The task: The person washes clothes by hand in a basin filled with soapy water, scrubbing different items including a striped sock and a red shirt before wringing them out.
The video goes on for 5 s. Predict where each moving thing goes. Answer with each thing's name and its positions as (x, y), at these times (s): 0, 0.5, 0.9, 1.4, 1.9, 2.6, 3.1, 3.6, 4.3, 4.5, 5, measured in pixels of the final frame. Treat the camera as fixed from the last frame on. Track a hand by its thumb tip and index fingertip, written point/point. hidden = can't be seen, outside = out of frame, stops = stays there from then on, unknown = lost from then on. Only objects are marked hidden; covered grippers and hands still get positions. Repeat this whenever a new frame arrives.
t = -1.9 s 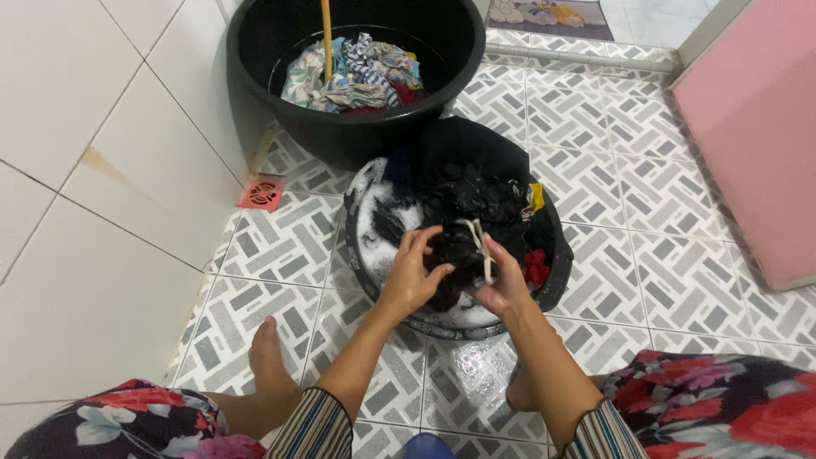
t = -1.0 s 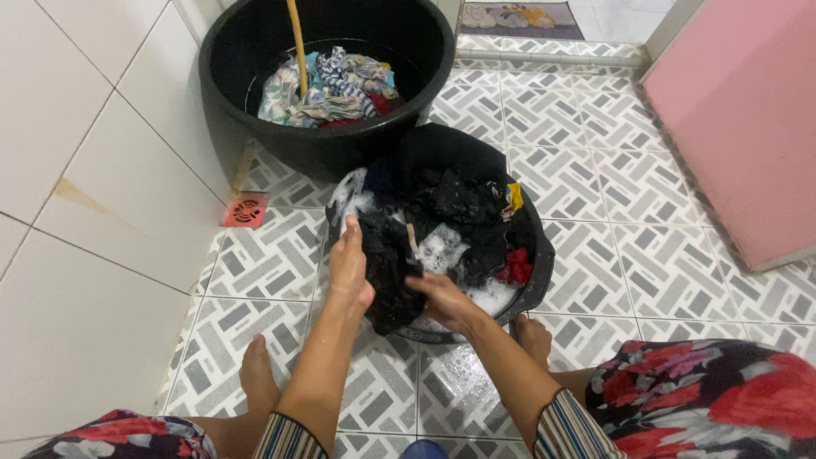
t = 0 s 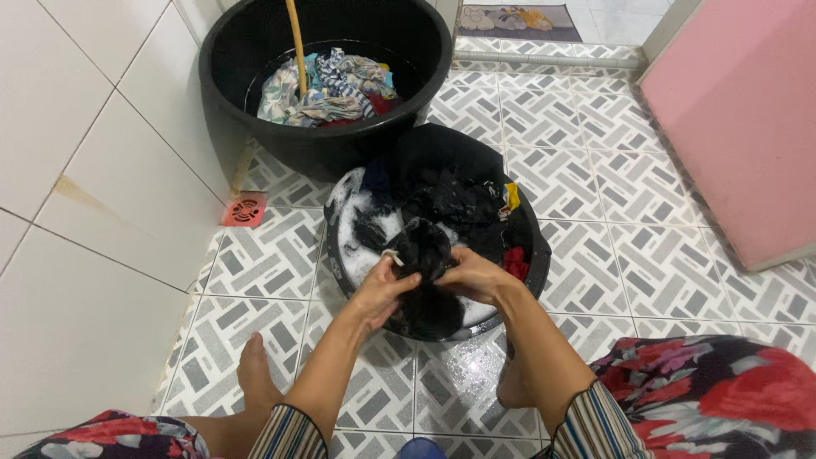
black shorts with white drawstring: (423, 274) (416, 271) (416, 288) (413, 290) (419, 265) (400, 262) (413, 275) (412, 291) (411, 276) (409, 257) (390, 276)
left hand: (416, 273)/(415, 254) (345, 249)/(359, 229) (378, 281)/(387, 253) (400, 303)/(401, 294) (356, 257)/(382, 243) (376, 241)/(418, 254) (404, 263)/(405, 275) (380, 238)/(407, 255) (363, 222)/(384, 219) (363, 226)/(383, 247) (386, 255)/(399, 255)
right hand: (431, 278)/(423, 263) (503, 253)/(486, 223) (454, 282)/(431, 246) (436, 305)/(418, 287) (476, 241)/(450, 236) (389, 269)/(396, 250) (416, 261)/(416, 271) (389, 274)/(401, 271) (386, 225)/(391, 224) (386, 225)/(396, 225) (397, 229)/(395, 253)

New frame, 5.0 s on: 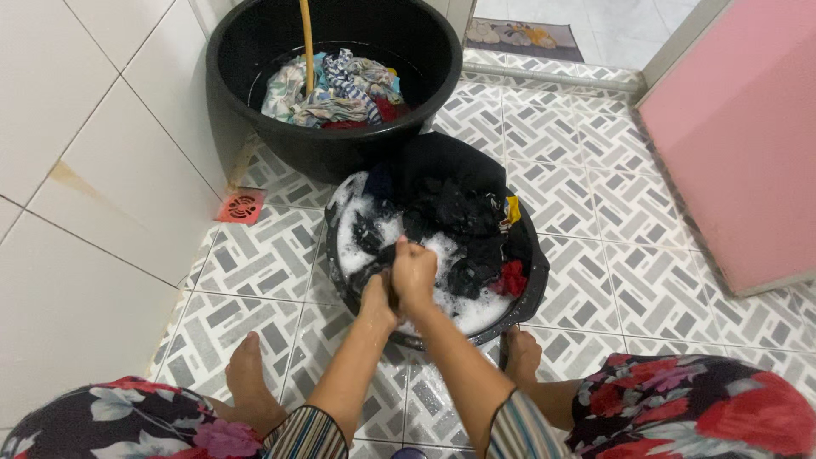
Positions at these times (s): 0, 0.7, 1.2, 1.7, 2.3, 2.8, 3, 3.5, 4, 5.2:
black shorts with white drawstring: (390, 287) (407, 269) (399, 257) (414, 246) (406, 263) (386, 295) (393, 290) (381, 277) (404, 290) (415, 246)
left hand: (385, 265)/(399, 266) (391, 250)/(396, 243) (384, 219)/(377, 202) (344, 232)/(365, 216) (343, 228)/(358, 224) (396, 275)/(395, 249) (405, 262)/(402, 251) (393, 252)/(390, 224) (394, 291)/(387, 273) (390, 227)/(388, 216)
right hand: (401, 240)/(397, 264) (418, 223)/(416, 238) (416, 233)/(398, 238) (461, 220)/(459, 206) (450, 243)/(451, 233) (420, 317)/(413, 269) (416, 318)/(409, 273) (403, 299)/(403, 262) (429, 309)/(430, 283) (440, 209)/(424, 197)

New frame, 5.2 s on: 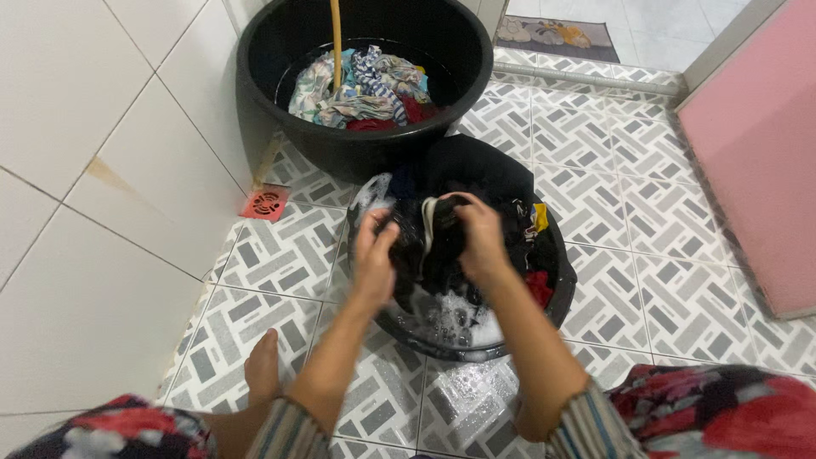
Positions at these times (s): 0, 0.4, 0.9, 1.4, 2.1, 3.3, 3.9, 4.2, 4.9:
black shorts with white drawstring: (427, 249) (387, 299) (413, 286) (411, 263) (417, 237) (413, 267) (428, 299) (408, 290) (431, 269)
left hand: (403, 229)/(402, 218) (381, 242)/(407, 247) (403, 249)/(411, 254) (392, 196)/(407, 208) (393, 197)/(406, 210) (409, 251)/(435, 259) (374, 245)/(424, 254) (386, 236)/(403, 248) (384, 212)/(420, 221)
right hand: (454, 213)/(438, 200) (384, 283)/(396, 279) (401, 238)/(404, 245) (416, 205)/(418, 214) (431, 189)/(430, 201) (397, 288)/(403, 285) (399, 261)/(414, 257) (397, 287)/(403, 273) (410, 228)/(412, 226)

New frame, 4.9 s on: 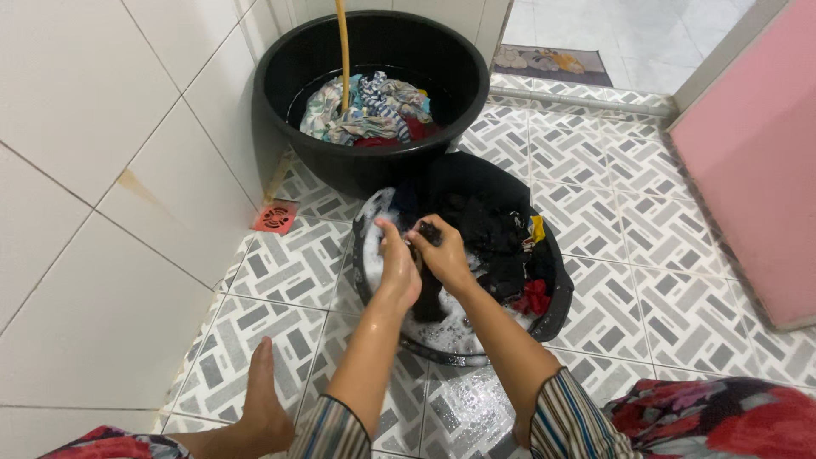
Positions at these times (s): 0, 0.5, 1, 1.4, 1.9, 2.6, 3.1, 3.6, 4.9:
black shorts with white drawstring: (427, 274) (408, 292) (420, 283) (405, 270) (441, 294) (431, 251) (428, 291) (407, 291) (375, 120)
plain black garment: (502, 275) (502, 275) (502, 275) (502, 275) (502, 275) (502, 275) (502, 275) (502, 275) (445, 270)
left hand: (382, 219)/(417, 228) (413, 259)/(428, 268) (378, 234)/(408, 252) (404, 232)/(408, 241) (411, 233)/(444, 251) (422, 230)/(418, 257) (414, 233)/(409, 243) (369, 246)/(378, 262) (374, 278)/(378, 281)
right hand: (407, 233)/(409, 232) (405, 267)/(409, 284) (401, 256)/(407, 260) (405, 260)/(415, 269) (465, 227)/(424, 222) (437, 217)/(431, 228) (437, 249)/(428, 266) (414, 264)/(414, 258) (451, 281)/(445, 270)

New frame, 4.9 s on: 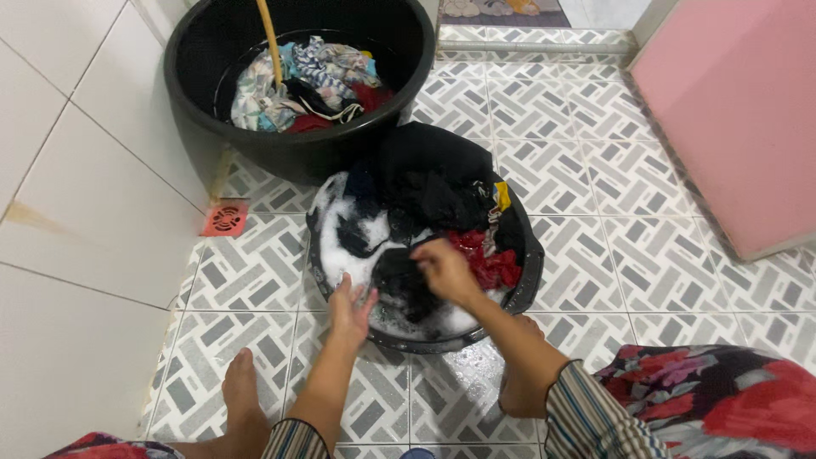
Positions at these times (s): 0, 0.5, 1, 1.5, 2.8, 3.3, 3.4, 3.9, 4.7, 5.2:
red garment: (487, 260) (487, 260) (487, 260) (463, 261) (419, 283) (411, 292) (414, 286) (412, 260) (412, 244) (438, 262)
plain black garment: (405, 280) (369, 256) stops
left hand: (347, 273)/(353, 274) (297, 221)/(299, 217) (378, 279)/(381, 273) (383, 305)/(388, 303) (405, 247)/(423, 260) (395, 244)/(406, 254) (393, 231)/(399, 239) (268, 197)/(269, 200) (427, 261)/(418, 250) (401, 260)/(395, 257)
right hand: (428, 268)/(420, 257) (466, 300)/(463, 289) (445, 308)/(449, 302) (461, 282)/(470, 265) (425, 249)/(424, 246) (428, 245)/(426, 255) (443, 232)/(437, 246) (550, 215)/(556, 209) (428, 286)/(436, 280) (468, 276)/(477, 253)

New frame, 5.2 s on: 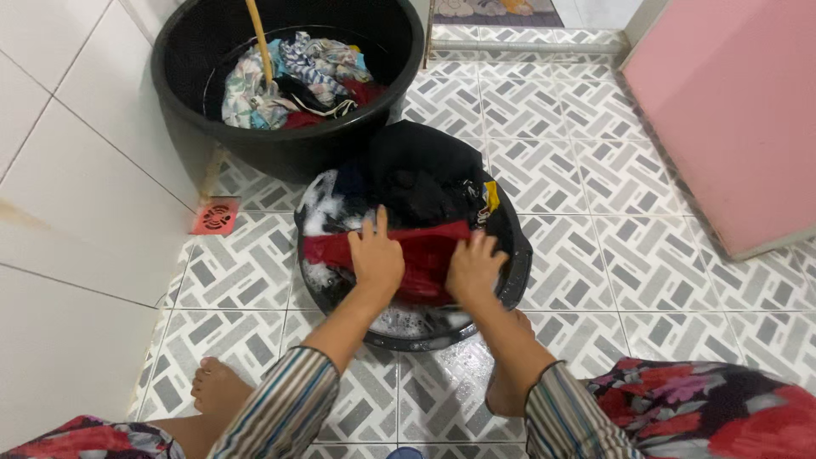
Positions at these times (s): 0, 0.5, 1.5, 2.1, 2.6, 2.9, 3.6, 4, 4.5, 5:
red garment: (414, 259) (422, 211) (415, 273) (433, 278) (449, 166) (435, 261) (431, 288) (438, 253) (428, 273) (396, 292)
left hand: (388, 257)/(382, 254) (414, 164)/(407, 136) (406, 285)/(399, 284) (397, 277)/(405, 265) (413, 133)/(416, 104) (405, 258)/(407, 223) (408, 316)/(420, 310) (387, 214)/(402, 200) (454, 205)/(429, 169) (405, 258)/(429, 263)
right hand: (456, 273)/(465, 249) (450, 179)/(448, 143) (444, 309)/(438, 282) (468, 276)/(460, 265) (532, 143)/(495, 97) (463, 260)/(451, 222) (447, 300)/(438, 287) (509, 209)/(489, 205) (436, 216)/(434, 189) (420, 290)/(426, 284)

